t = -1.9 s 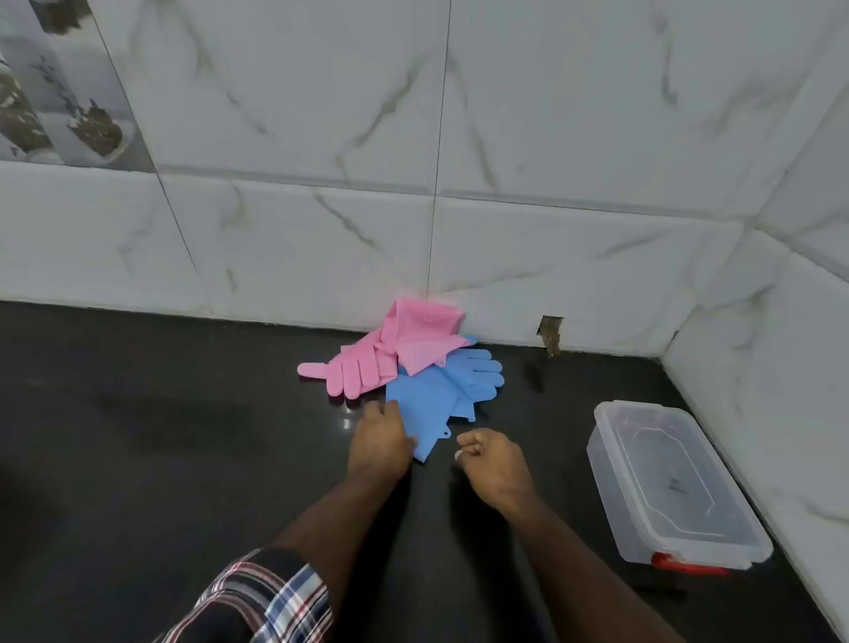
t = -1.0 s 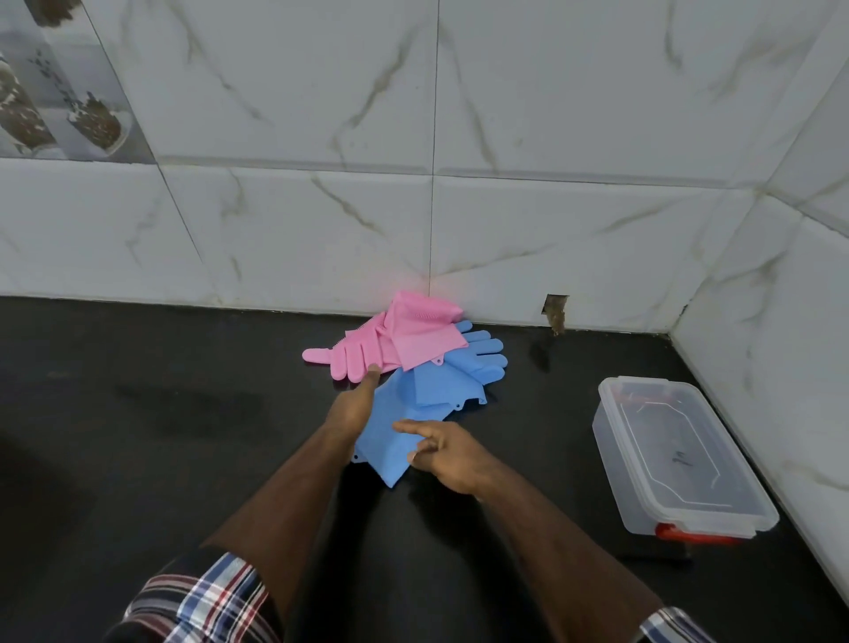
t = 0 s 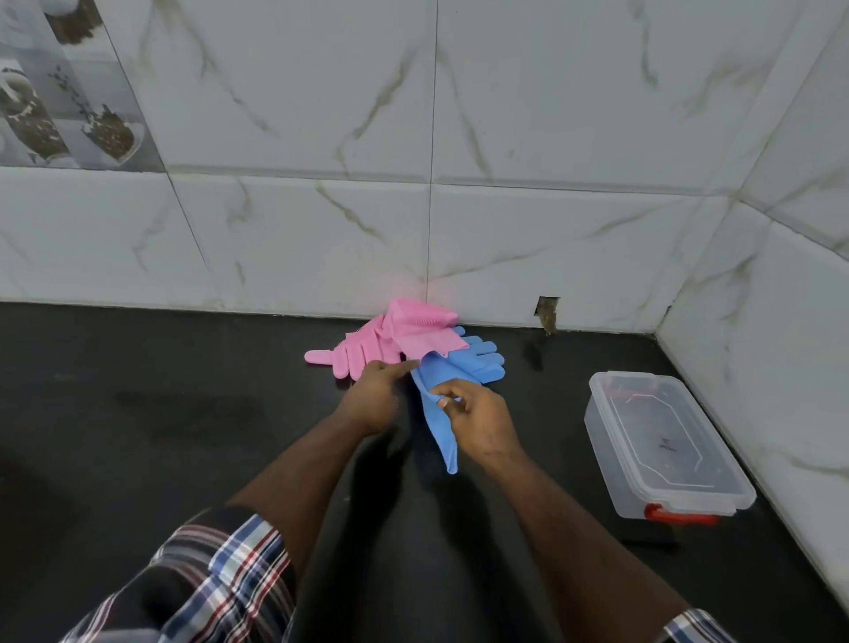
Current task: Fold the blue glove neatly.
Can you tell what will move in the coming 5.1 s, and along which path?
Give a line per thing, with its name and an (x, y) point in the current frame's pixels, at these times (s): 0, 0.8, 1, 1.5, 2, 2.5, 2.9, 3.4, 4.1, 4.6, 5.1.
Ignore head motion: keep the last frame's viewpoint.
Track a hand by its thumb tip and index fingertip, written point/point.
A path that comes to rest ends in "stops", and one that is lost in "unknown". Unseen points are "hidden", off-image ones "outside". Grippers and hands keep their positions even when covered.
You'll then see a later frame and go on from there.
blue rubber glove: (436, 395) (444, 396) (419, 413) (426, 450) (413, 499) (420, 502) (416, 529) (413, 542) (424, 550) stops
blue rubber glove: (478, 361) (478, 361) (478, 361) (478, 361) (478, 361) (478, 361) (478, 361) (478, 361) (478, 361) (486, 409) (502, 424)
left hand: (387, 399)/(412, 364) (438, 330)/(441, 342) (446, 349)/(456, 363) (401, 431)/(399, 414) (360, 470)/(355, 469) (313, 491)/(310, 472) (292, 518)/(298, 503) (326, 555)/(332, 510) (436, 451)/(438, 432) (494, 435)/(491, 449) (450, 408)/(468, 387)
right hand: (444, 398)/(434, 395) (513, 367)/(514, 370) (485, 394)/(479, 361) (467, 414)/(465, 417) (488, 520)/(484, 497) (507, 499)/(523, 496) (521, 526)/(536, 503) (474, 584)/(477, 528) (477, 470)/(478, 464) (499, 455)/(493, 448) (541, 465)/(526, 441)

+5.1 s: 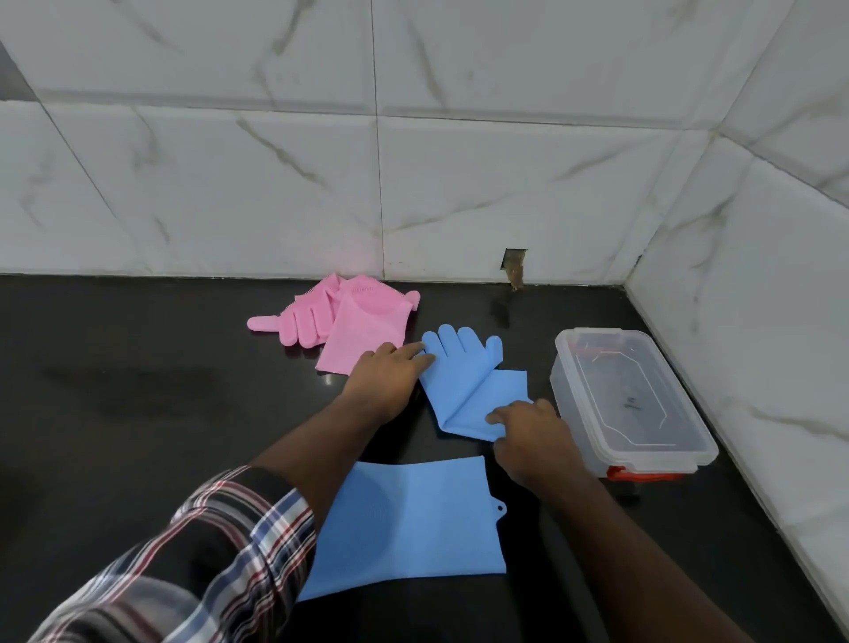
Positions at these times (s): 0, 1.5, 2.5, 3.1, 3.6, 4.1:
blue rubber glove: (467, 386) (402, 413) (400, 408) (401, 409) (371, 472) (373, 503)
left hand: (408, 374)/(428, 351) (329, 444)/(329, 421) (319, 373)/(315, 369) (322, 429)/(330, 425) (269, 439)/(273, 463) (264, 501)/(237, 504)
right hand: (503, 431)/(489, 406) (476, 434)/(460, 416) (473, 448)/(461, 426) (491, 449)/(470, 438) (477, 465)/(456, 459) (459, 473)/(487, 479)

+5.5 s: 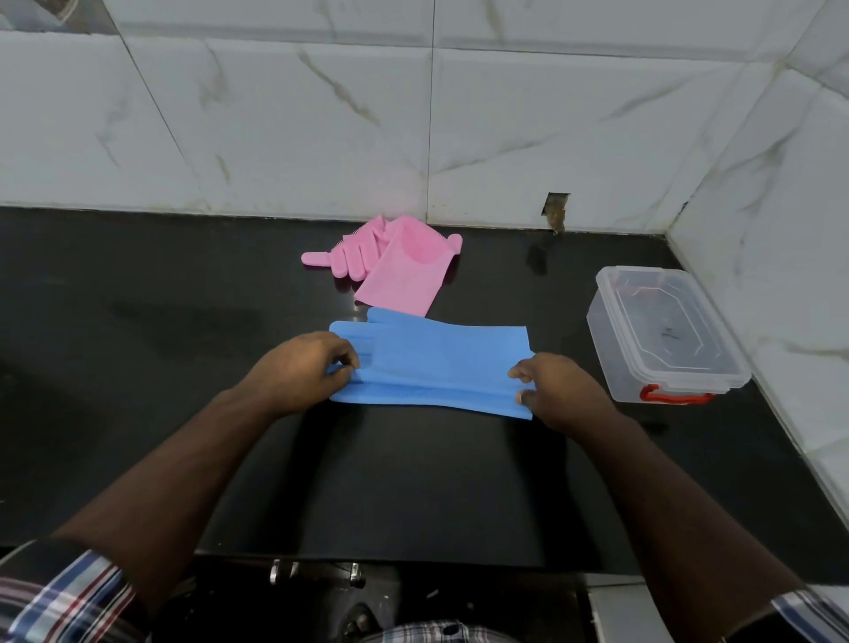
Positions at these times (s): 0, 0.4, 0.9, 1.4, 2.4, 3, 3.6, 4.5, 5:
left hand: (345, 368)/(354, 365) (339, 365)/(348, 364) (338, 388)/(340, 375) (320, 347)/(317, 349) (314, 343)/(309, 352) (316, 333)/(312, 322) (416, 387)/(410, 331) (414, 403)/(425, 332) (413, 404)/(424, 331)
right hand: (521, 392)/(513, 378) (524, 370)/(518, 368) (498, 423)/(494, 399) (528, 362)/(533, 364) (519, 353)/(521, 333) (515, 350)/(526, 341) (517, 359)/(525, 323) (506, 397)/(508, 347) (484, 363)/(490, 304)

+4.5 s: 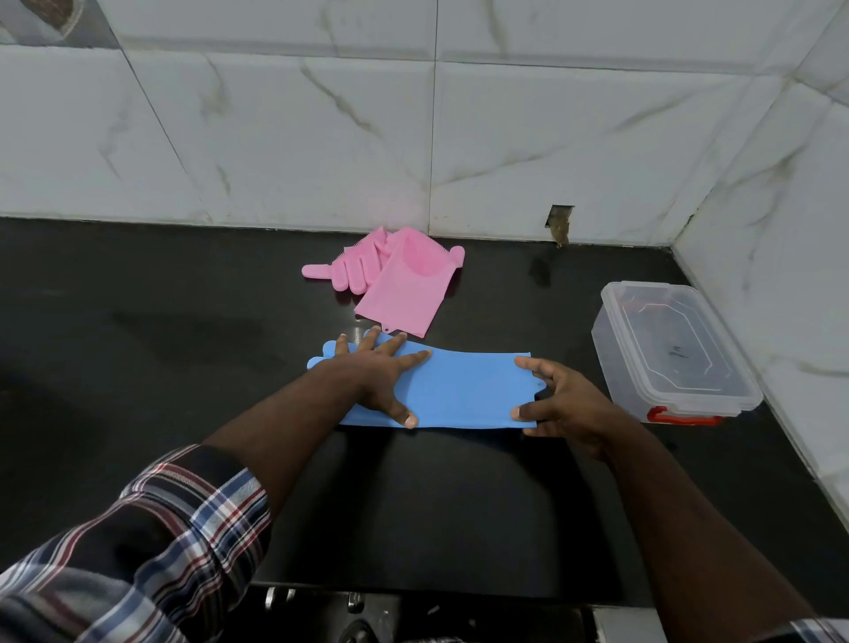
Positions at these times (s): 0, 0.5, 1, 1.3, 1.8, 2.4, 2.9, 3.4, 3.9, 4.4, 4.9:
blue rubber glove: (438, 387) (434, 380) (406, 378) (380, 385) (380, 358) (376, 359) (350, 372) (343, 373) (347, 373) (363, 371) (361, 374)
left hand: (414, 421)/(426, 347) (414, 423)/(425, 346) (338, 357)/(323, 332) (317, 376)/(323, 359) (320, 377)/(315, 369) (319, 363)/(310, 383) (304, 359)/(301, 389) (321, 367)/(318, 373) (299, 368)/(291, 337) (356, 373)/(348, 335) (358, 371)/(344, 332)
right hand: (509, 417)/(511, 364) (487, 384)/(493, 322) (436, 362)/(445, 297) (373, 361)/(388, 296) (311, 375)/(330, 333) (305, 385)/(314, 334) (367, 369)/(366, 338) (347, 374)/(354, 340) (373, 371)/(382, 338) (371, 374)/(382, 340) (369, 377)/(381, 342)

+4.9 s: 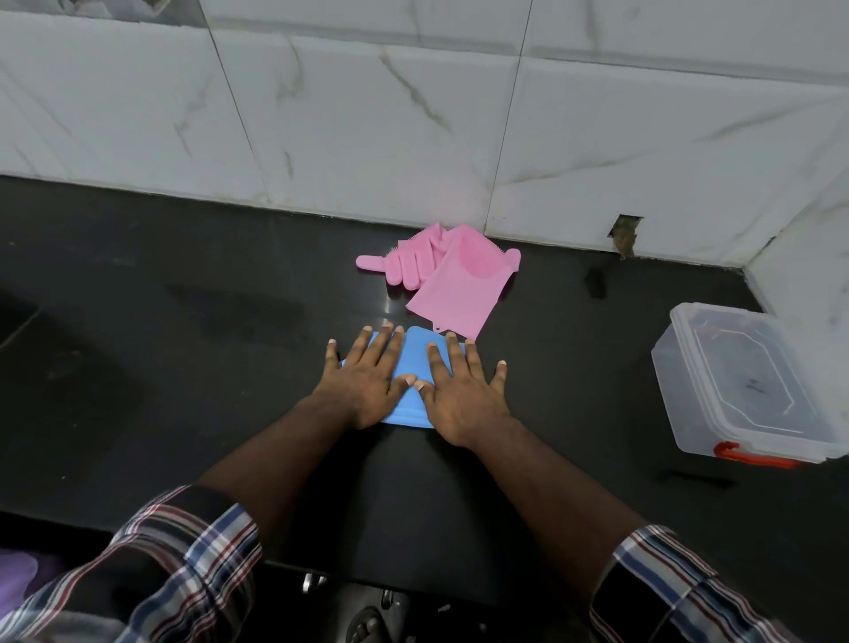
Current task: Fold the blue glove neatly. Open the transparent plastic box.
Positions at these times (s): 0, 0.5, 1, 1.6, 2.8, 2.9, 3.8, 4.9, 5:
transparent plastic box with red latches: (735, 395) (735, 395) (738, 401) (586, 411) (564, 389) (565, 390) (571, 384) (602, 392) (610, 391)
transparent plastic lid: (756, 378) (756, 378) (761, 376) (593, 395) (573, 371) (574, 369) (690, 296) (668, 433) (672, 430)
left hand: (410, 368)/(398, 326) (511, 356)/(513, 309) (636, 374)/(623, 327) (522, 325)/(500, 305) (517, 335)/(518, 328) (517, 334)/(517, 327) (522, 331)/(500, 306) (542, 350)/(529, 329) (549, 349)/(539, 329)
right hand: (422, 375)/(435, 340) (524, 377)/(530, 327) (718, 361)/(728, 341) (642, 350)/(644, 324) (602, 305)/(599, 304) (605, 319)/(605, 306) (725, 319)/(751, 318) (696, 398)/(684, 398) (701, 395)/(696, 390)

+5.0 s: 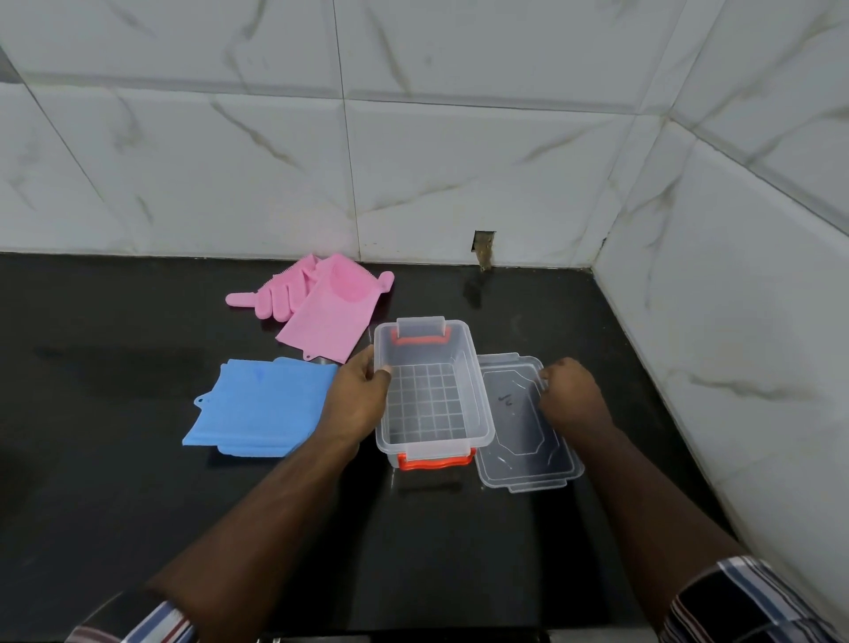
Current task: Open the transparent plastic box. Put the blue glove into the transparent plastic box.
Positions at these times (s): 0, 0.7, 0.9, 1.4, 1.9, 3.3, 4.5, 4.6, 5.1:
blue rubber glove: (261, 406) (261, 406) (262, 401) (233, 400) (217, 377) (398, 364) (442, 374) (442, 374) (446, 390)
left hand: (389, 362)/(384, 344) (294, 380)/(302, 370) (285, 422)/(287, 406) (295, 462)/(282, 406) (209, 338)/(222, 345) (362, 355)/(371, 326) (428, 379)/(421, 355) (431, 388)/(422, 361) (434, 390)/(426, 361)
right hand: (546, 386)/(545, 381) (451, 307)/(443, 291) (320, 390)/(319, 372) (305, 402)/(325, 386) (292, 362)/(309, 349) (428, 355)/(444, 301) (463, 377)/(458, 334) (458, 378)/(456, 336) (460, 375)/(461, 361)

